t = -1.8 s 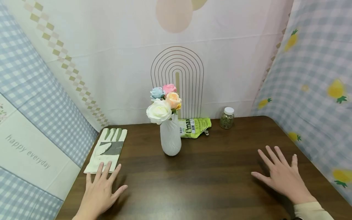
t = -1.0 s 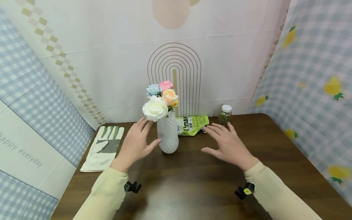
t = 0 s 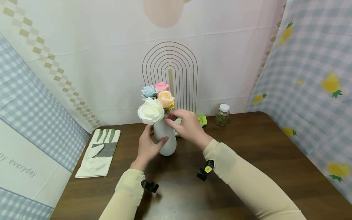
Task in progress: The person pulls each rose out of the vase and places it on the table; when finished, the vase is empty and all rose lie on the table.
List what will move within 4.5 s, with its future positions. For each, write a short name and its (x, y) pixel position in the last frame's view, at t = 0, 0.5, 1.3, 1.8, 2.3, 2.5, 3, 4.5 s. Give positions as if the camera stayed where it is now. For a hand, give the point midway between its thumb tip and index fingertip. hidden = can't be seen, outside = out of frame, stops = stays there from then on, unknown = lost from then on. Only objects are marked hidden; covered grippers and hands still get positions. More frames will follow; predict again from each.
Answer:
peach rose: (166, 99) (165, 97) (165, 98) (172, 92) (204, 88) (212, 84) (269, 87) (247, 136)
right hand: (167, 118) (167, 114) (163, 112) (168, 105) (185, 96) (191, 92) (238, 94) (257, 146)

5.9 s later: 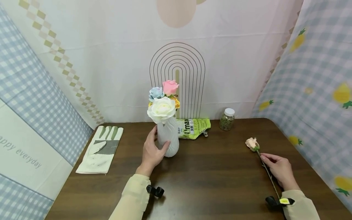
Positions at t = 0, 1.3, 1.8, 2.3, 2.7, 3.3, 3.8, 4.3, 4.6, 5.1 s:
white rose: (162, 109) (162, 109) (160, 110) (164, 104) (173, 100) (188, 88) (190, 99) (194, 99) (204, 93) (214, 85)
right hand: (262, 154) (183, 131) (167, 121) (167, 117) (170, 110) (176, 99) (173, 109) (175, 109) (181, 101) (187, 97)

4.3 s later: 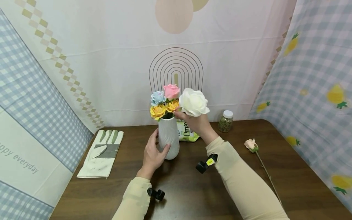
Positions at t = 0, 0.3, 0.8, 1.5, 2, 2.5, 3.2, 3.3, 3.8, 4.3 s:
white rose: (194, 102) (204, 96) (213, 88) (217, 87) (250, 84) (234, 84) (261, 77) (258, 79) (241, 111) (237, 137)
right hand: (175, 112) (181, 104) (187, 100) (190, 99) (215, 93) (205, 96) (235, 93) (236, 97) (240, 126) (242, 149)

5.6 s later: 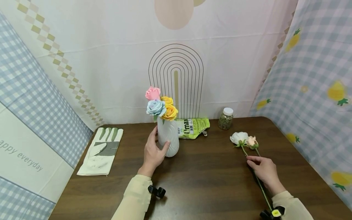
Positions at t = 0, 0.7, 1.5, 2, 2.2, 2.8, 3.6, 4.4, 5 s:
yellow rose: (170, 113) (170, 113) (170, 113) (169, 113) (168, 113) (168, 110) (175, 103) (180, 96) (177, 96)
left hand: (165, 134) (165, 129) (167, 118) stops
right hand: (247, 159) (236, 140) (186, 121) (170, 117) (168, 117) (168, 113) (172, 108) (176, 101) (174, 101)

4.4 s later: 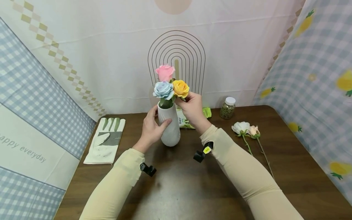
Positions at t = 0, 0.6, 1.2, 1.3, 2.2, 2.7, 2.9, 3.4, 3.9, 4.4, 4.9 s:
yellow rose: (180, 89) (178, 89) (178, 90) (174, 94) (178, 90) (184, 84) (184, 81) (181, 82) (184, 89) (187, 86) (222, 79)
right hand: (176, 95) (174, 95) (174, 97) (171, 100) (174, 94) (180, 91) (180, 91) (180, 91) (180, 97) (181, 94) (210, 83)

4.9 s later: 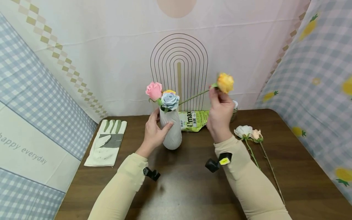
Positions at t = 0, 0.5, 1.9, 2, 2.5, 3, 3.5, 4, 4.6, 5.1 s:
yellow rose: (225, 82) (267, 92) (232, 131) (231, 132) (232, 135) stops
light blue rose: (170, 101) (170, 101) (170, 101) (170, 101) (170, 101) (170, 101) (170, 101) (170, 101) (169, 112) (171, 107)
right hand: (213, 86) (251, 96) (236, 139) (236, 140) (237, 142) (238, 140) (206, 122) (175, 113) (167, 112) (170, 107)

